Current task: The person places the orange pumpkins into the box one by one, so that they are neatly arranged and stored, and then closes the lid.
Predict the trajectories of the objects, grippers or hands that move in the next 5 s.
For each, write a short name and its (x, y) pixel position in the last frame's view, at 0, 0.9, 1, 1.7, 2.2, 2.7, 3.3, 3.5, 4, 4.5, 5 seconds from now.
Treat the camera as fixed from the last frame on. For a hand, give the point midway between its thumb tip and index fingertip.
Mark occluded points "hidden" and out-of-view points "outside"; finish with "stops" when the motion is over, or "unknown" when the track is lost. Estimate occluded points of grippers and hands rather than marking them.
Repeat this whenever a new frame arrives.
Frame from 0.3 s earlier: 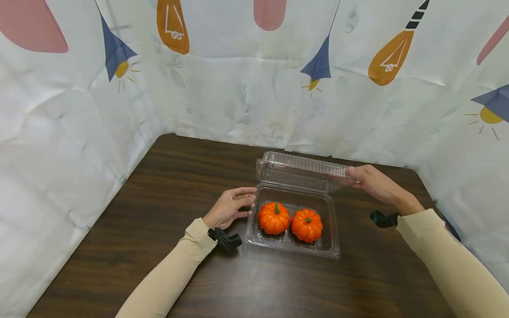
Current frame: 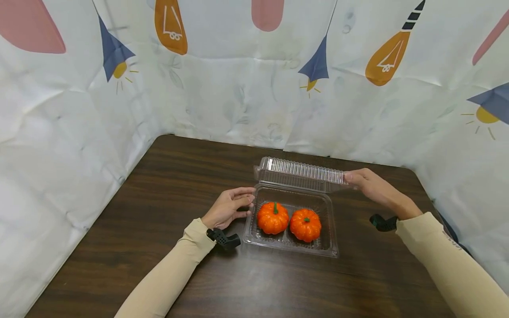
clear plastic clamshell box lid: (299, 173) (296, 190) (295, 192) (293, 197) (292, 201) (291, 204) (291, 206) stops
left hand: (245, 195) (242, 193) (242, 193) (242, 193) (242, 193) (242, 193) (242, 193) (242, 192) (241, 191) (235, 196) (233, 216)
right hand: (338, 174) (325, 191) (325, 192) (322, 203) (320, 209) (320, 213) (318, 215) (318, 216) (317, 219) stops

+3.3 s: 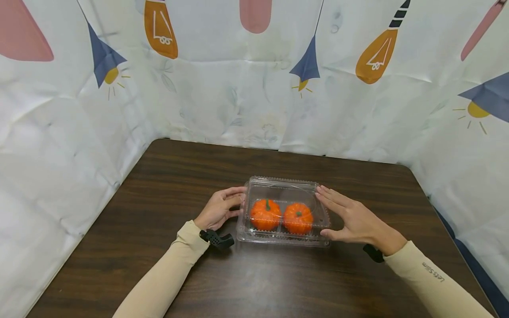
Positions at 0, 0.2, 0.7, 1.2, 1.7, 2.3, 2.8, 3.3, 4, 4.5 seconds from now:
left hand: (236, 194) (236, 194) (235, 193) (230, 197) (228, 217) (232, 239) (236, 244) stops
right hand: (312, 214) (311, 215) (311, 218) (311, 219) (311, 219) (310, 218) (310, 218) (324, 214) (318, 242) (316, 244)

